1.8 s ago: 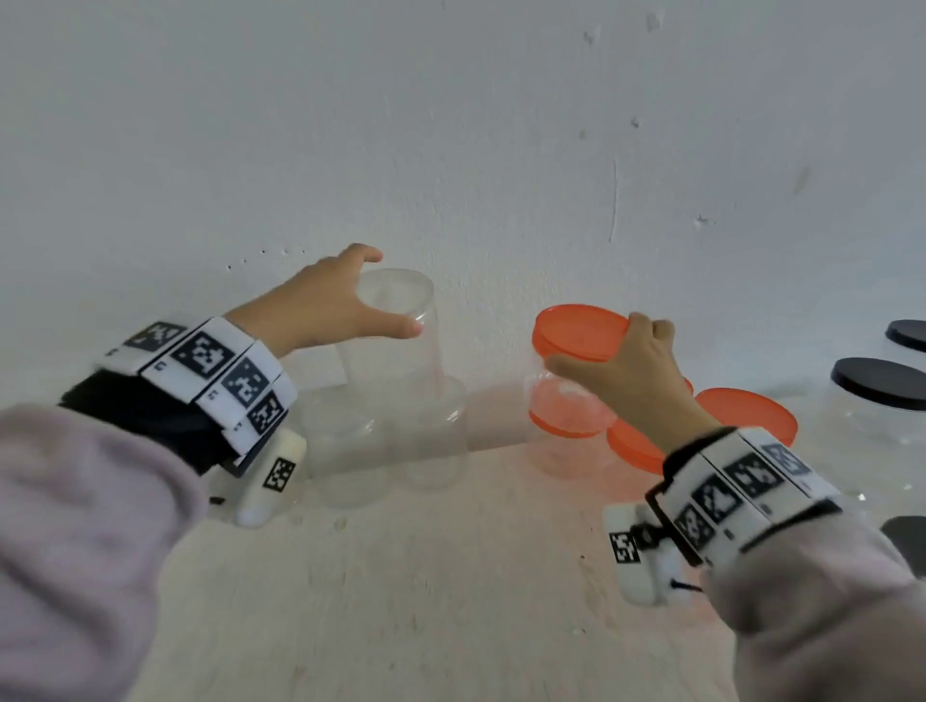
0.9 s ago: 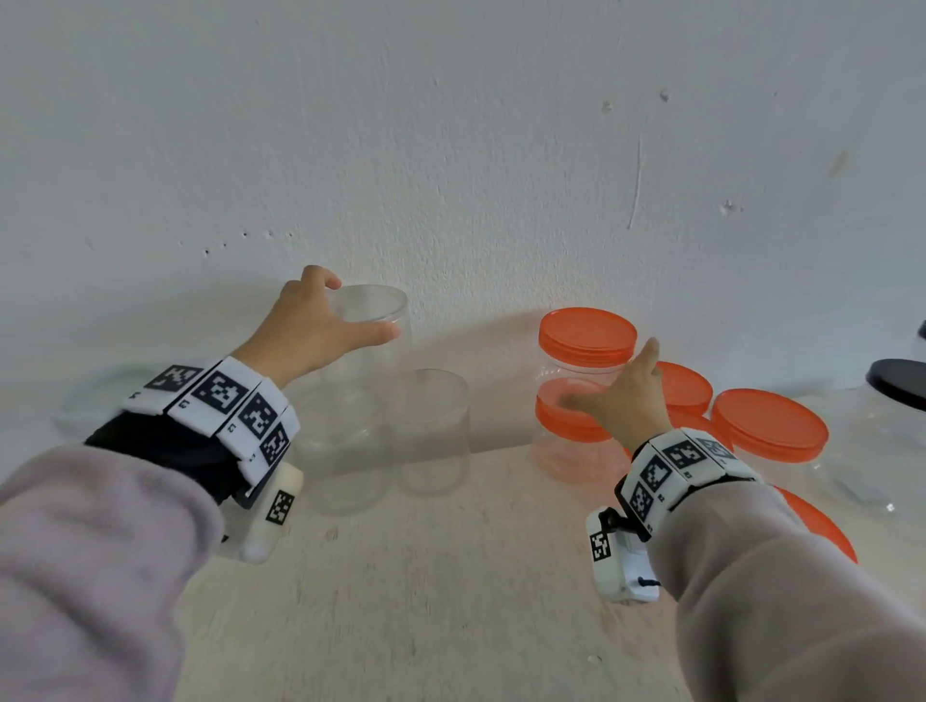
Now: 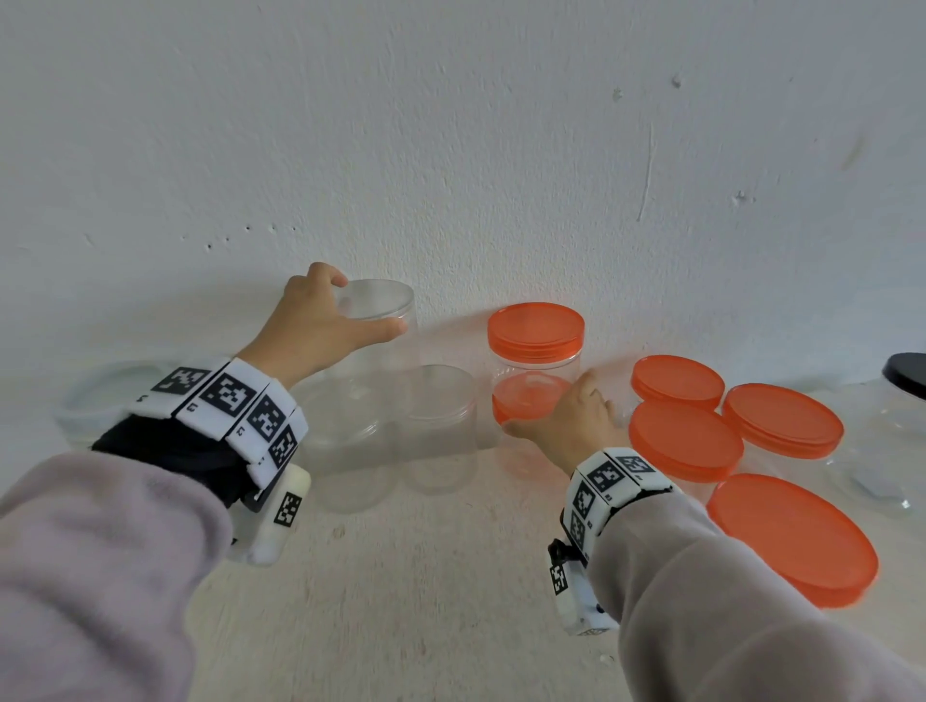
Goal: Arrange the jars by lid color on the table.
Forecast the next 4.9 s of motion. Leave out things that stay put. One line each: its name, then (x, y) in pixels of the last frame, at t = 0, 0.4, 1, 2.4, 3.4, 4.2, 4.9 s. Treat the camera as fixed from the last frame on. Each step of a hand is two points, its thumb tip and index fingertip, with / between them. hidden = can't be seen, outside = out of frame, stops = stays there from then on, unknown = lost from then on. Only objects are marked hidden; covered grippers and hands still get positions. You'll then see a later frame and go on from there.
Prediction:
clear jar with orange lid: (791, 553) (791, 553) (791, 553) outside (909, 399) (721, 395) (629, 357)
clear jar with orange lid: (684, 462) (684, 462) (684, 462) (684, 462) (684, 462) (695, 466) (631, 420)
left hand: (402, 322)/(345, 275) (402, 319)/(327, 268) (402, 319)/(328, 271) (857, 611)/(767, 472) (842, 407)/(744, 314) (727, 480)/(641, 423) (645, 425)/(561, 418)
right hand: (502, 424)/(593, 376) (489, 422)/(569, 376) (495, 409)/(572, 372) outside outside outside outside

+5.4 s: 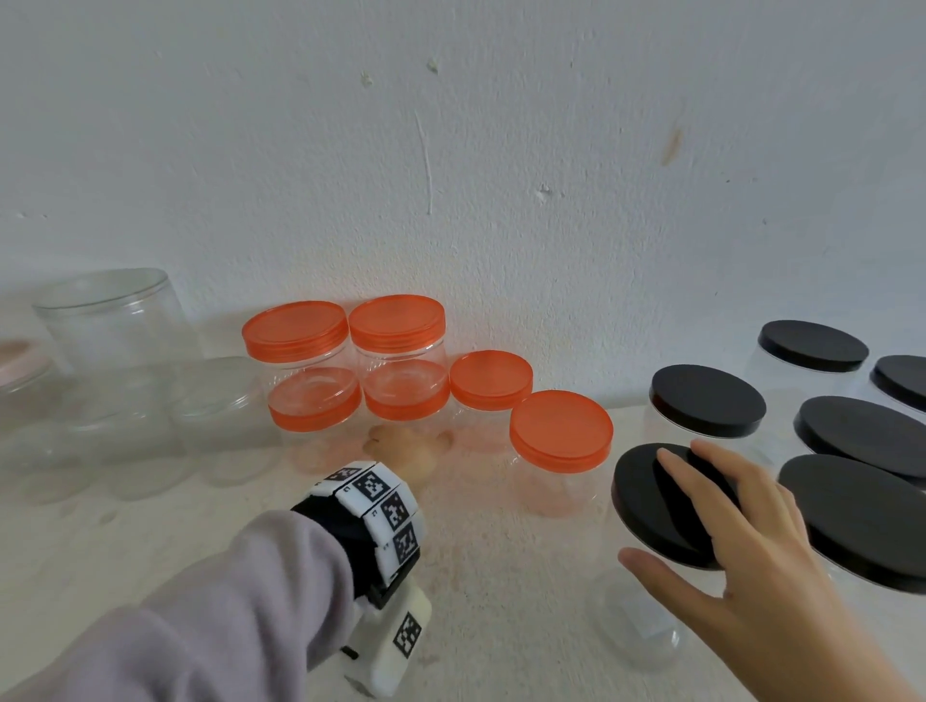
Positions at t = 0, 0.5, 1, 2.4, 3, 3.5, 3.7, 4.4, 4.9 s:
clear jar with orange lid: (558, 459) (564, 454) (562, 364) (492, 333) stops
tall clear jar with black lid: (657, 567) (657, 567) (657, 567) (657, 567) (672, 568) (675, 538) (634, 478) (589, 369) (577, 363)
tall clear jar with black lid: (700, 431) (700, 431) (700, 431) (700, 431) (700, 431) (715, 454) (715, 454) (691, 350) (682, 343)
left hand: (458, 431)/(392, 428) (593, 467)/(517, 386) (592, 364)/(530, 320) (565, 396)/(552, 340) (743, 568)/(698, 431) (742, 542)/(670, 394) (697, 466)/(624, 354) (616, 356)/(579, 322) (607, 331)/(569, 312)
right hand: (628, 568)/(655, 474) (626, 566)/(648, 466) (627, 573)/(641, 445) (631, 592)/(653, 451) (845, 382)/(773, 304) (724, 439)/(660, 371) (726, 446)/(655, 372) (672, 344)/(653, 294) (643, 337)/(634, 295)

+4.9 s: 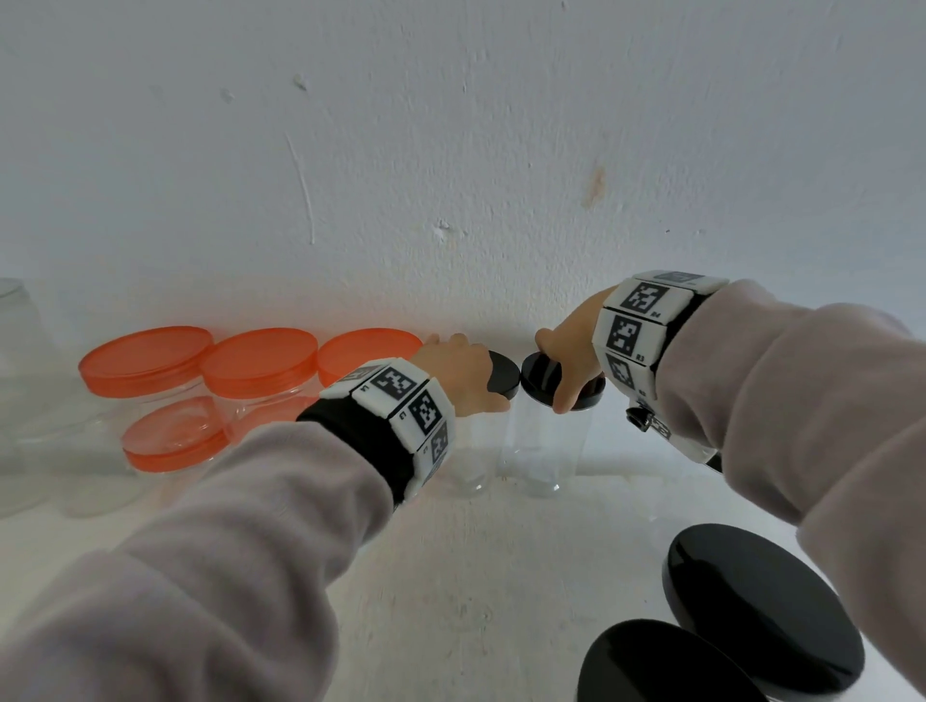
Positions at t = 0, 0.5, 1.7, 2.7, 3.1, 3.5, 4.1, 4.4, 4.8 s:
tall clear jar with black lid: (472, 426) (469, 428) (467, 381) stops
tall clear jar with black lid: (550, 430) (581, 409) stops
tall clear jar with black lid: (666, 672) (666, 672) (499, 523) (474, 486) (475, 491) stops
tall clear jar with black lid: (755, 620) (755, 620) (631, 567) (559, 494) stops
tall clear jar with black lid: (706, 463) (706, 463) (706, 463) (706, 463) (706, 463) (706, 463) (706, 463) (732, 506) (656, 437)
tall clear jar with black lid: (856, 684) (856, 684) (856, 684) (856, 684) (856, 684) (822, 624) (632, 589) (624, 581) (624, 581)
left hand: (507, 393)/(477, 364) (504, 397)/(473, 360) (551, 518)/(494, 457) (525, 451)/(485, 393) (525, 455)/(496, 415) (526, 455)/(486, 395) (522, 452)/(466, 393) (516, 444)/(465, 382) (517, 447)/(455, 378)
right hand: (547, 406)/(554, 352) (547, 377)/(544, 336) (597, 528)/(661, 493) (535, 450)/(570, 421) (703, 447)/(746, 370) (773, 590)/(792, 511) (643, 589)/(613, 462) (700, 468)/(721, 395) (622, 413)/(653, 374)

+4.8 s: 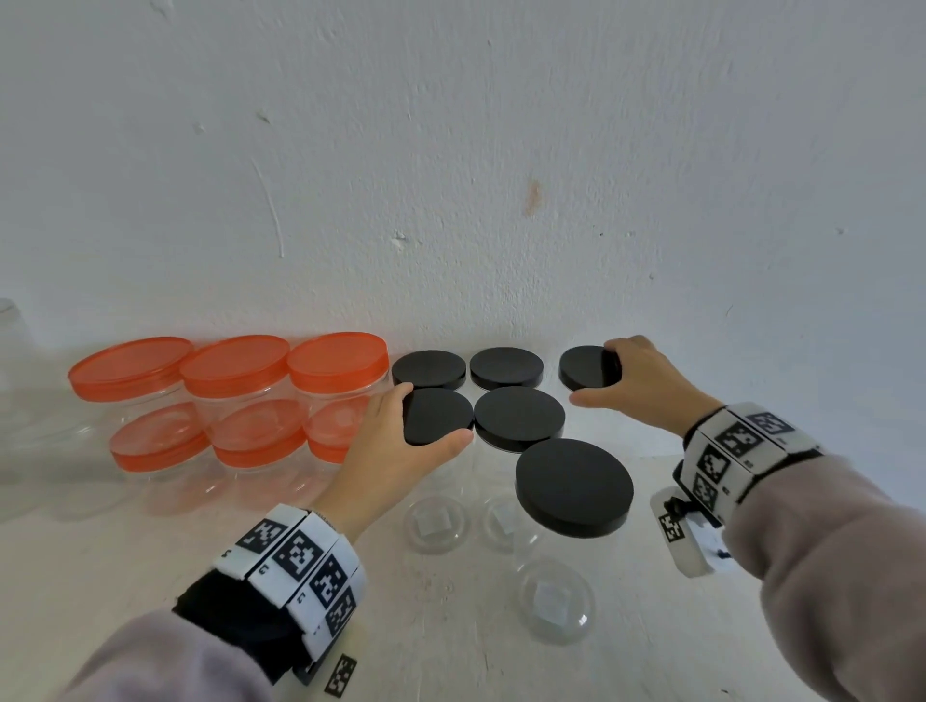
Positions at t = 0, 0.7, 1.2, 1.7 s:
tall clear jar with black lid: (586, 414) (573, 396) stops
tall clear jar with black lid: (564, 544) (564, 544) (584, 518) (596, 462)
right hand: (568, 398)/(597, 363) (549, 364)/(573, 331) (562, 500)/(577, 429) (577, 442)/(598, 375)

